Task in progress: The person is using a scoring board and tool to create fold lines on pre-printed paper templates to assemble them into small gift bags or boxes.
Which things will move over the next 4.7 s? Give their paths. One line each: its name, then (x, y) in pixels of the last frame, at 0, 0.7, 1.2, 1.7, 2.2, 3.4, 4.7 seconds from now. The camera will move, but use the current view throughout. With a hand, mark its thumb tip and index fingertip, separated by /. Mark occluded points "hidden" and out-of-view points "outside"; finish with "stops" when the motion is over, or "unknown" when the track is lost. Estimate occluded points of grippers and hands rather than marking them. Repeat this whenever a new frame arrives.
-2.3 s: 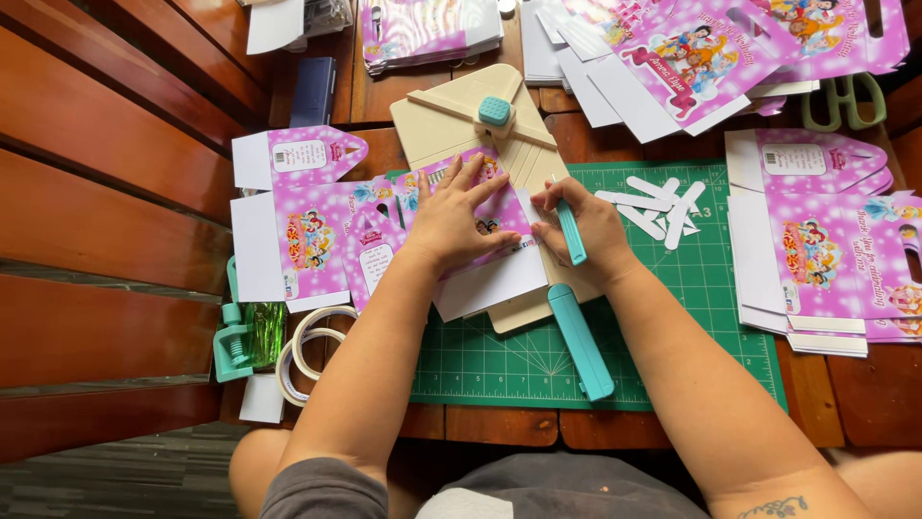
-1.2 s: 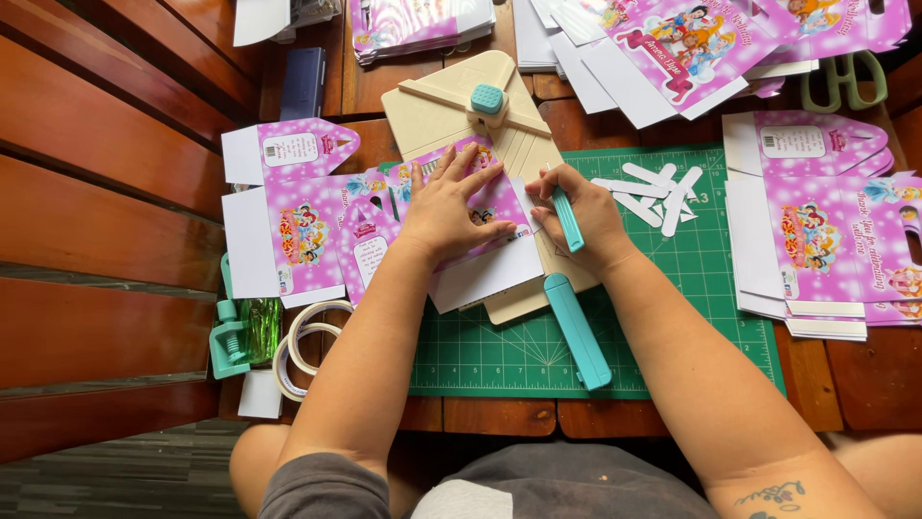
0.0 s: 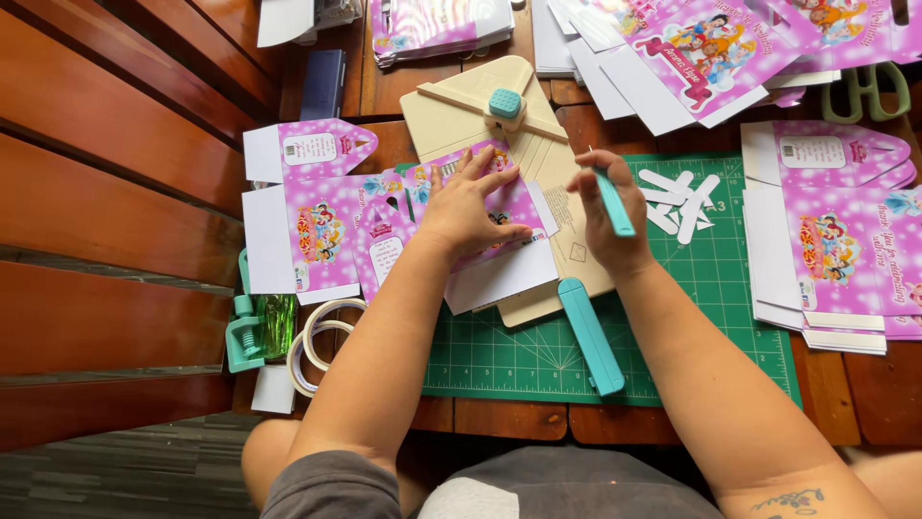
teal scoring tool: (611, 199) (575, 167) (570, 169) (573, 183) (586, 207) (602, 226) (623, 251)
pink princess paper box template: (480, 225) (479, 224) (478, 225) (478, 224) (478, 224) hidden (511, 250)
right hand: (585, 170)/(579, 166) (538, 149)/(548, 175) (536, 149)/(546, 175) (543, 162)/(548, 186) (552, 182)/(558, 208) (563, 204)/(566, 229) (565, 267)/(603, 231)

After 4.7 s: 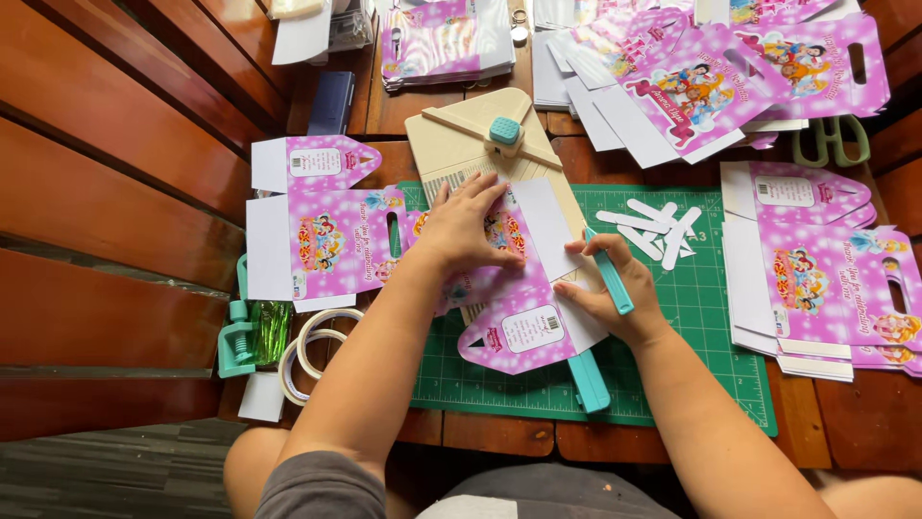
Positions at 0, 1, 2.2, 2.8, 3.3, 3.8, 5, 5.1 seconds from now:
teal scoring tool: (609, 275) (608, 274) (613, 274) (559, 183) (553, 183) (547, 185) (577, 259) (580, 266)
right hand: (555, 289)/(591, 256) (555, 288)/(590, 256) (563, 270)/(592, 253) (534, 169)/(526, 170) (529, 175)/(521, 176) (529, 177)/(520, 181) (556, 245)/(547, 248) (559, 252)/(550, 254)

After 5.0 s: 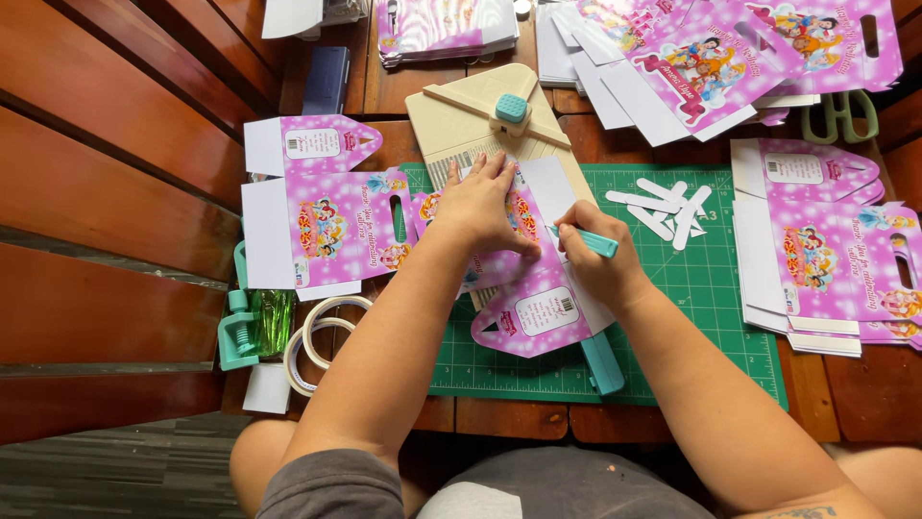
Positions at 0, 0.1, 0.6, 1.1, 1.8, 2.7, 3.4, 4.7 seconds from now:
teal scoring tool: (589, 241) (593, 248) (603, 278) (609, 287) (618, 306) (647, 373) (702, 318) (628, 240)
left hand: (544, 257)/(513, 167) (545, 257)/(513, 166) (545, 257)/(512, 165) (547, 257)/(513, 165) (552, 274)/(511, 165) unknown
right hand: (567, 227)/(558, 230) (571, 234)/(561, 236) (580, 262)/(569, 262) (584, 269)/(572, 271) (592, 288)/(581, 290) (614, 345)/(604, 348) (666, 290)/(651, 280) (585, 238)/(601, 222)

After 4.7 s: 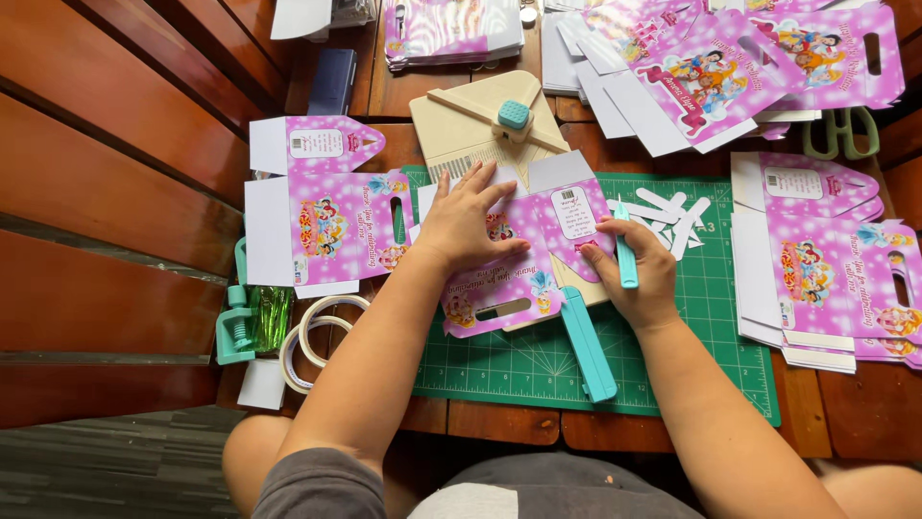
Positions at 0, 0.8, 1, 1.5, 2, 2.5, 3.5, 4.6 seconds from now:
teal scoring tool: (625, 248) (625, 248) (626, 247) (625, 245) (626, 244) (626, 246) (585, 196) (576, 205)
right hand: (584, 245)/(599, 229) (582, 245)/(600, 225) (584, 244)/(600, 225) (585, 243)/(601, 223) (584, 244)/(601, 223) (584, 243)/(601, 225) (548, 175)/(547, 189) (551, 178)/(546, 202)

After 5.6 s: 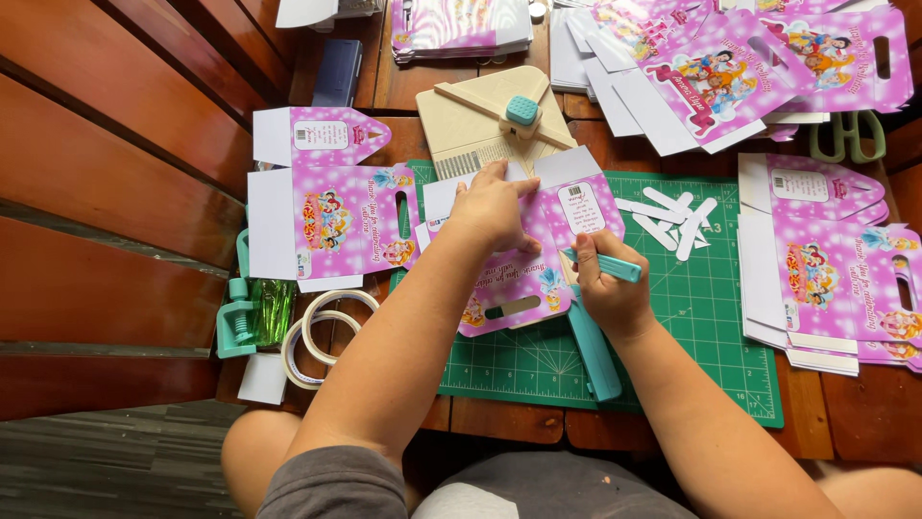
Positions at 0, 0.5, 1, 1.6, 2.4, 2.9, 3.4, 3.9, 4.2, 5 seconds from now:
teal scoring tool: (606, 265) (702, 276) (679, 292) (678, 287) (680, 287) (683, 288) (682, 287) (660, 191) (573, 161) (566, 167)
pink princess paper box template: (523, 241) (512, 262) (544, 279) (546, 271) (545, 270) (548, 271) (547, 271) stops
left hand: (542, 253)/(539, 183) (541, 259)/(512, 201) (537, 262)/(523, 193) (543, 261)/(524, 182) (547, 266)/(525, 181) stops
right hand: (583, 232)/(573, 255) (680, 242)/(645, 248) (620, 286)/(658, 270) (619, 279)/(653, 260) (620, 278)/(654, 260) (625, 278)/(660, 259) (624, 278)/(659, 259) (654, 167)/(630, 154) (554, 145)/(546, 152) (550, 153)/(542, 162)

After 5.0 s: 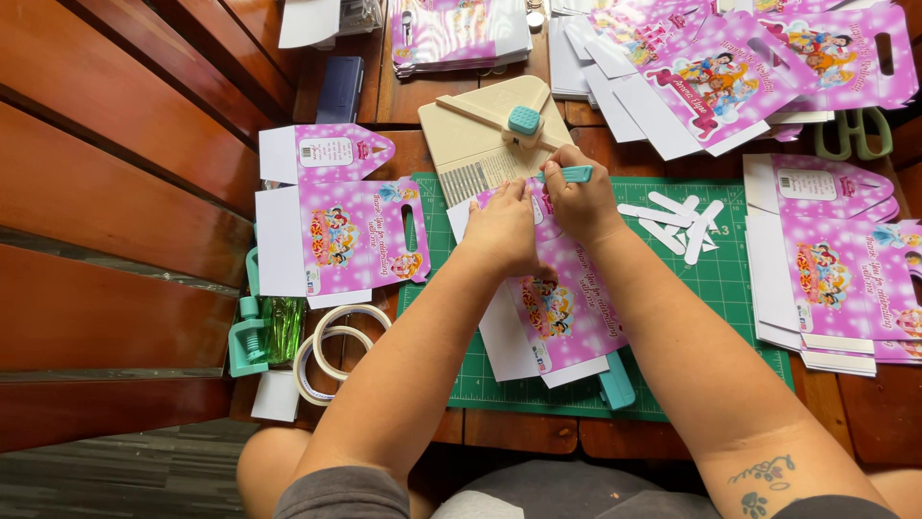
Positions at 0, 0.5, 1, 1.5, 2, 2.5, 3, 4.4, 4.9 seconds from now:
teal scoring tool: (569, 174) (574, 192) (588, 221) (599, 243) (603, 248) (610, 246) (597, 250) (613, 281) (642, 344)
right hand: (553, 161)/(544, 170) (560, 179)/(551, 188) (569, 205)/(558, 214) (581, 225)/(567, 233) (583, 230)/(569, 237) (586, 229)/(573, 236) (580, 233)/(568, 239) (592, 262)/(578, 268) (615, 318)/(602, 323)

